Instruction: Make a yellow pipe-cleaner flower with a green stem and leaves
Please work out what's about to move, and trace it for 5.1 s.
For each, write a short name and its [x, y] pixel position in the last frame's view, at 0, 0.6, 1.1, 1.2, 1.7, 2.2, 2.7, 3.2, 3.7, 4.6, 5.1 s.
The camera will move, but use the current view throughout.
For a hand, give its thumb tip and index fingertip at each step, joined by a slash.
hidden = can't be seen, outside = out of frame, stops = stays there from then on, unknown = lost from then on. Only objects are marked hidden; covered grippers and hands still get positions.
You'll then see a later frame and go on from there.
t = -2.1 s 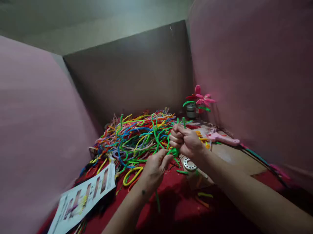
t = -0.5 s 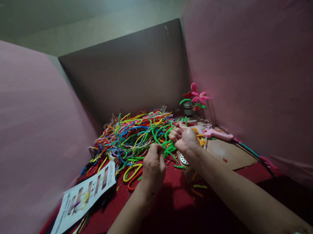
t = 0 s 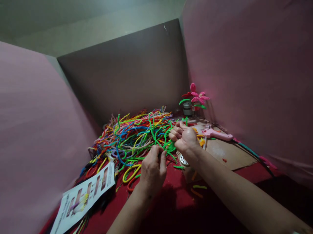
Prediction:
green pipe-cleaner bunch: [169, 144] [172, 143] [168, 144] [167, 144] [170, 144] [166, 145] [168, 148] [168, 140] [158, 141] [165, 151] [165, 145]
left hand: [164, 154]/[165, 156] [167, 148]/[170, 154] [162, 152]/[161, 161] [161, 152]/[161, 160] [166, 156]/[166, 163] [157, 152]/[158, 159] [165, 153]/[165, 154] [131, 141]/[135, 143] [156, 145]/[160, 148] [155, 137]/[153, 148] [163, 143]/[165, 142]
right hand: [180, 121]/[180, 125] [192, 106]/[183, 116] [185, 106]/[189, 120] [186, 104]/[189, 120] [191, 109]/[194, 123] [220, 93]/[219, 105] [164, 145]/[174, 156] [169, 141]/[169, 147] [157, 144]/[166, 152] [165, 153]/[161, 157] [165, 147]/[164, 151]

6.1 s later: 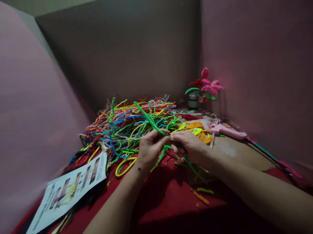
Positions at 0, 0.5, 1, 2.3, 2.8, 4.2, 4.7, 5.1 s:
green pipe-cleaner bunch: [167, 135] [168, 139] [166, 140] [166, 136] [169, 144] [170, 139] [165, 149] [167, 146]
left hand: [170, 138]/[170, 135] [166, 141]/[170, 137] [166, 143]/[169, 145] [165, 145]/[165, 140] [171, 146]/[176, 149] [164, 146]/[167, 153] [157, 138]/[153, 148] [151, 133]/[150, 140]
right hand: [171, 139]/[173, 144] [173, 142]/[172, 146] [171, 146]/[174, 150] [171, 141]/[176, 152] [177, 148]/[182, 161] [176, 153]/[180, 170] [175, 165]/[181, 176] [186, 167]/[199, 181]

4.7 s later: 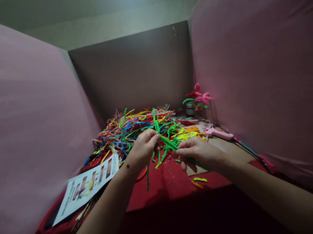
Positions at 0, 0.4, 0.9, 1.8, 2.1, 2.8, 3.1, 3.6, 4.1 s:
green pipe-cleaner bunch: [167, 142] [169, 142] [173, 150] [173, 151] [172, 150] [166, 147] [166, 143] [164, 138] [163, 141]
left hand: [162, 136]/[159, 142] [157, 134]/[155, 139] [167, 138]/[163, 143] [163, 136]/[164, 141] [167, 138]/[166, 140] [162, 137]/[160, 143] [162, 134]/[162, 136] [159, 127]/[159, 133] [156, 128]/[154, 133]
right hand: [175, 153]/[179, 161] [182, 155]/[192, 165] [170, 134]/[164, 131] [166, 141]/[170, 149] [168, 140]/[170, 148] [164, 150]/[167, 158] [164, 146]/[166, 154] [162, 140]/[163, 146] [164, 146]/[165, 152]

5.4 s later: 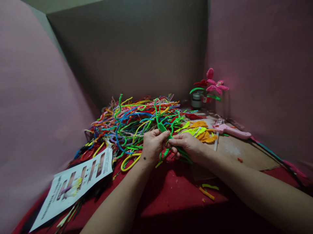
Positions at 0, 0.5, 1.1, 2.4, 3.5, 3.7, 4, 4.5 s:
green pipe-cleaner bunch: [168, 136] [168, 138] [168, 139] [166, 135] [167, 136] [168, 137] [170, 137] [174, 144]
left hand: [171, 131]/[163, 138] [163, 127]/[160, 133] [163, 127]/[161, 131] [158, 124]/[156, 130] [168, 131]/[159, 136] [164, 128]/[157, 136] [164, 132]/[164, 128] [173, 154]/[175, 155]
right hand: [168, 141]/[169, 146] [168, 143]/[171, 151] [168, 144]/[171, 151] [170, 144]/[172, 151] [170, 143]/[172, 150] [170, 143]/[172, 150] [172, 143]/[174, 149] [175, 155]/[177, 161]

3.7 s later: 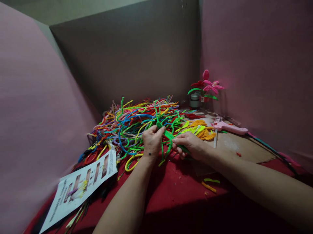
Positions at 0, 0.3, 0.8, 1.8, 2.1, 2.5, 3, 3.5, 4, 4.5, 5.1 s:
green pipe-cleaner bunch: [169, 136] [171, 135] [175, 142] [176, 146] [174, 145] [173, 136] [172, 133] [175, 142] [172, 133] [172, 138] [178, 135]
left hand: [165, 127]/[158, 135] [165, 130]/[165, 127] [174, 152]/[177, 152] [174, 153]/[174, 159] [172, 150]/[170, 156] [168, 141]/[167, 147] [170, 138]/[169, 144] [175, 148]/[171, 155] [172, 133]/[174, 136] [170, 142]/[172, 148] [170, 139]/[175, 141]
right hand: [171, 141]/[174, 148] [173, 141]/[175, 146] [177, 153]/[179, 158] [179, 154]/[182, 159] [174, 144]/[181, 151] [179, 123]/[180, 134] [175, 135]/[178, 139] [176, 139]/[177, 142] [174, 135]/[175, 136] [173, 141]/[175, 144] [177, 137]/[178, 136]

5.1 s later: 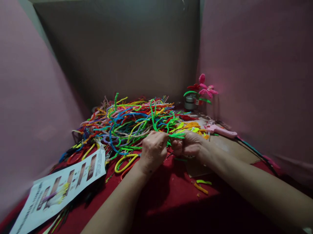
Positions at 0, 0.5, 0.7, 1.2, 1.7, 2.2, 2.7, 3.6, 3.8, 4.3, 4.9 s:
green pipe-cleaner bunch: [174, 136] [174, 135] [173, 136] [170, 137] [169, 143] [154, 125] [157, 127] [159, 137] [157, 135] [180, 113] [192, 117]
left hand: [165, 140]/[170, 142] [168, 139]/[172, 143] [168, 138]/[172, 142] [169, 142]/[172, 146] [168, 147]/[171, 148] [165, 128]/[162, 137] [163, 129]/[162, 130] [154, 125]/[150, 134] [150, 122]/[147, 131] [162, 135]/[162, 138] [159, 136]/[160, 138]
right hand: [172, 138]/[174, 137] [176, 141]/[180, 139] [175, 140]/[177, 140] [172, 140]/[173, 144] [170, 149]/[175, 151] [164, 134]/[167, 138] [167, 141]/[170, 144] [167, 146]/[172, 148] [165, 146]/[170, 148] [185, 122]/[188, 126] [199, 125]/[199, 123]

